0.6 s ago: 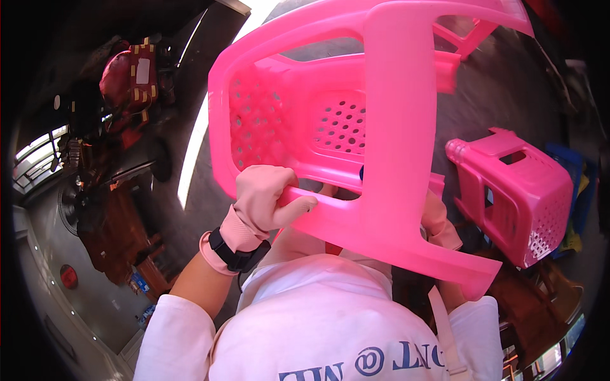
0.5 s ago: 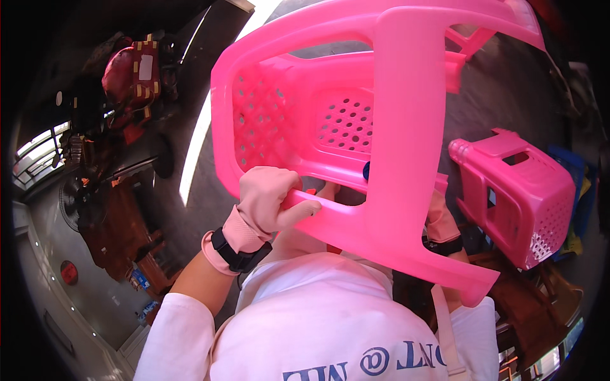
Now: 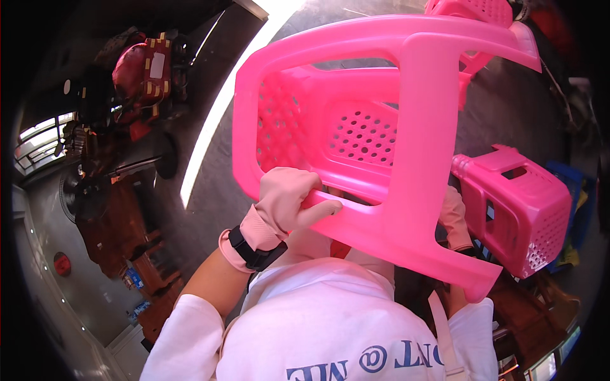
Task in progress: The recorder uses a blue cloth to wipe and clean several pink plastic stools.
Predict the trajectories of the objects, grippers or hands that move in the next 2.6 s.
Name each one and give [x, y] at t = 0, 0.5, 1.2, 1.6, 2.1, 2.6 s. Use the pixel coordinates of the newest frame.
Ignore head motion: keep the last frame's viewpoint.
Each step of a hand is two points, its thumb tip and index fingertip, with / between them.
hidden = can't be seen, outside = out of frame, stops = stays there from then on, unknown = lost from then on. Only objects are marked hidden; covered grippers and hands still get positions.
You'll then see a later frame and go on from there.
pink plastic stool: [367, 148] [360, 144] [380, 145] [394, 160] [385, 157] [388, 157]
blue cloth: [439, 196] [525, 221] [480, 265] hidden [426, 169] [434, 197]
left hand: [331, 205]/[313, 191] [289, 172]/[287, 128] [334, 84]/[328, 30] [353, 93]/[355, 53] [355, 94]/[352, 56] [356, 94]/[349, 64]
right hand: [431, 203]/[441, 177] [537, 256]/[546, 206] [467, 306]/[510, 257] unknown

